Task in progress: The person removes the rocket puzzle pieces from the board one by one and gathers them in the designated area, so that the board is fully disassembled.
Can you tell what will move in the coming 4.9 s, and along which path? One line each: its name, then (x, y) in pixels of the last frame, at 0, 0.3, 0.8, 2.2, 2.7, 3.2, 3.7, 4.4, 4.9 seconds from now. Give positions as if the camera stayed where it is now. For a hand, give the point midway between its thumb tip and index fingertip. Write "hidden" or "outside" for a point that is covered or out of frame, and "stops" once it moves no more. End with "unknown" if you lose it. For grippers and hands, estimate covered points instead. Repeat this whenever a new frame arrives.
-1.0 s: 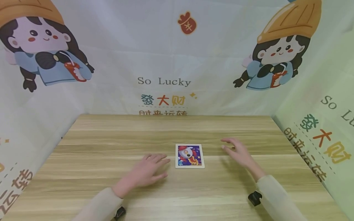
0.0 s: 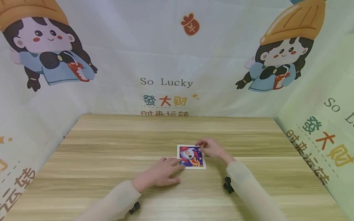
red and pink corner puzzle piece: (184, 150) (184, 150) (184, 150) (183, 149) (184, 147) (184, 148) (186, 147) (197, 148) (208, 147)
right hand: (192, 145) (187, 145) (182, 146) (180, 147) (180, 145) (179, 144) (182, 143) (193, 144) (203, 143)

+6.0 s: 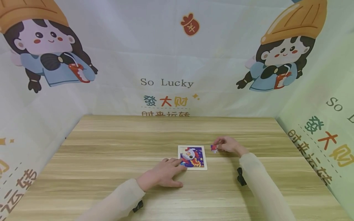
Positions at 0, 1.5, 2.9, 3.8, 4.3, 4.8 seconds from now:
white, red and blue edge puzzle piece: (191, 150) (191, 150) (191, 149) (191, 148) (193, 148) (205, 146)
right hand: (210, 143) (184, 148) (185, 148) (186, 146) (188, 144) (199, 143)

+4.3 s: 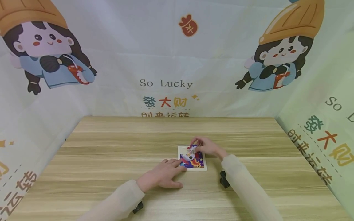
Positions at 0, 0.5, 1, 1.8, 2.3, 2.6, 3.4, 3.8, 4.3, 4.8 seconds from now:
white, red and blue edge puzzle piece: (192, 149) (205, 147) (218, 148) (229, 149) stops
right hand: (187, 145) (199, 143) (212, 144) (222, 145) (223, 145) (219, 143) (194, 148) (191, 149) stops

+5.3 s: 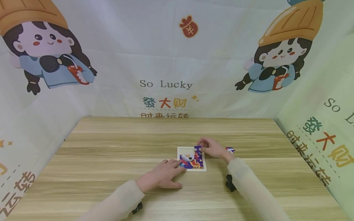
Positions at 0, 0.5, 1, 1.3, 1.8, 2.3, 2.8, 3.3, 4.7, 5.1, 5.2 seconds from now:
dark blue corner puzzle piece: (198, 149) (207, 148) (223, 148) (234, 148) (243, 149) (245, 149) (244, 149) hidden (245, 150) stops
right hand: (193, 145) (202, 143) (217, 144) (226, 143) (236, 144) (238, 145) (236, 144) (220, 142) (183, 153) stops

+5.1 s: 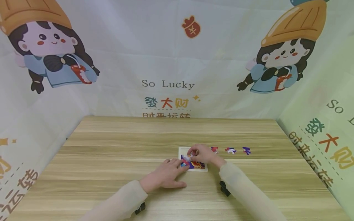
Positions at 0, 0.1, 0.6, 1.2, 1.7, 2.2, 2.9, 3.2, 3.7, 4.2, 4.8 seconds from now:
purple and white edge puzzle piece: (185, 158) (185, 158) (185, 157) (185, 158) (185, 157) (185, 157) (186, 156) (186, 156) (197, 156) (210, 159) (217, 162)
right hand: (184, 154) (184, 154) (184, 153) (182, 155) (182, 154) (183, 154) (183, 152) (184, 151) (195, 152) (206, 154) (213, 158)

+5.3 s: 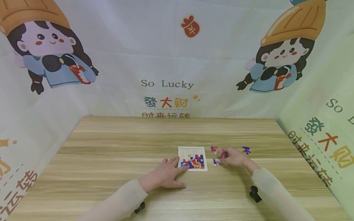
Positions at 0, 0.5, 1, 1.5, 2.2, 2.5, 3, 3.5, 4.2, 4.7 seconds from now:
white cross-shaped puzzle piece: (192, 158) (192, 158) (192, 158) (192, 157) (193, 156) (193, 155) (199, 155) (213, 159) (229, 160) (234, 161)
right hand: (213, 156) (201, 153) (190, 152) (188, 153) (188, 152) (190, 150) (195, 149) (207, 151) (222, 152) (227, 154)

